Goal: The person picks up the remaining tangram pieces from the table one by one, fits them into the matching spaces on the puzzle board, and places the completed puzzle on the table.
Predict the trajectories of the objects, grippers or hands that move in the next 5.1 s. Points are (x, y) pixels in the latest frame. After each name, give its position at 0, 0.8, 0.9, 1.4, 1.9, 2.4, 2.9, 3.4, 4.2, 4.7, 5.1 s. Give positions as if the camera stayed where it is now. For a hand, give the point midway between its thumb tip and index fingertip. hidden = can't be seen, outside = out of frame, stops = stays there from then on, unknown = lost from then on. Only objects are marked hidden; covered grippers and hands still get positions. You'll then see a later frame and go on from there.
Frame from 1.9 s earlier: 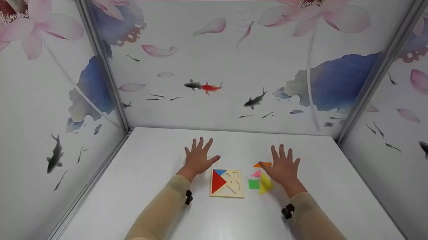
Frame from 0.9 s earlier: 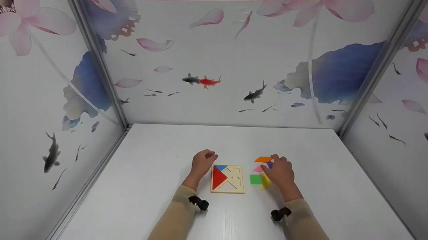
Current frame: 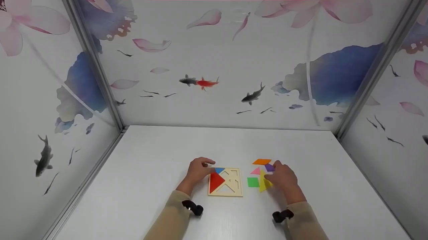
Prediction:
large yellow triangle piece: (264, 182) (264, 182) (264, 182) (264, 181) (263, 181) (264, 180) (265, 181) (266, 180) (270, 175) (268, 173) (266, 171)
left hand: (218, 166) (222, 172) stops
right hand: (272, 173) (271, 176) (270, 176) (266, 178) (265, 180) (266, 180) (267, 182) (269, 180) (276, 170) (274, 166) (273, 164)

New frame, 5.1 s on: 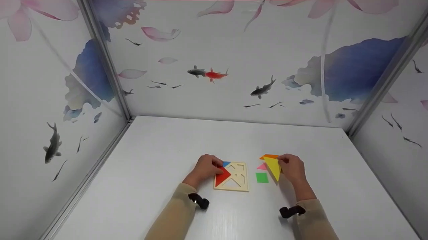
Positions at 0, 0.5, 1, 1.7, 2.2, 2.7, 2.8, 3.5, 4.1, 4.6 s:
large yellow triangle piece: (274, 167) (272, 166) (269, 165) (265, 166) (263, 166) (262, 166) (262, 166) (256, 168) (254, 168) (251, 170)
right hand: (281, 160) (278, 159) (275, 159) (270, 159) (269, 159) (267, 159) (267, 160) (262, 160) (260, 161) (257, 162)

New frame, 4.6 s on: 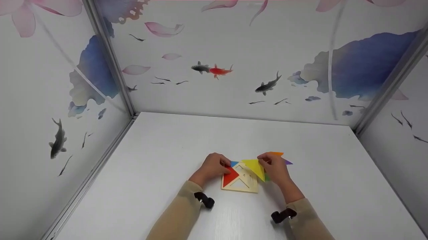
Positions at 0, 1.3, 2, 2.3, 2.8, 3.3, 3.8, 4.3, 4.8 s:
large yellow triangle piece: (255, 167) (251, 170) (249, 171) (249, 171) (248, 171) (248, 172) stops
right hand: (262, 159) (256, 163) (255, 164) (254, 164) (254, 164) (253, 164) stops

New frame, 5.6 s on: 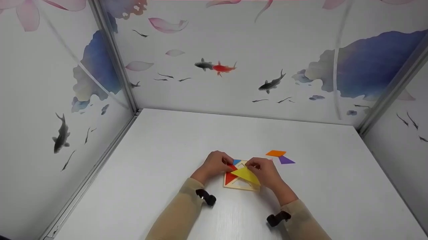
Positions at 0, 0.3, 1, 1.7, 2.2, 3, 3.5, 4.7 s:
large yellow triangle piece: (245, 175) (246, 175) (244, 177) (242, 180) stops
right hand: (250, 167) (249, 168) (247, 170) (245, 172) (244, 173) stops

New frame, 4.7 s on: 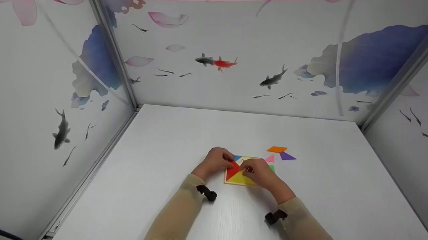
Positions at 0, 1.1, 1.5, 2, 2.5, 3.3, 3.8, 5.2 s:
right hand: (244, 172) (244, 173) (244, 174) (245, 174) (244, 175) (244, 176) (249, 170) (280, 154)

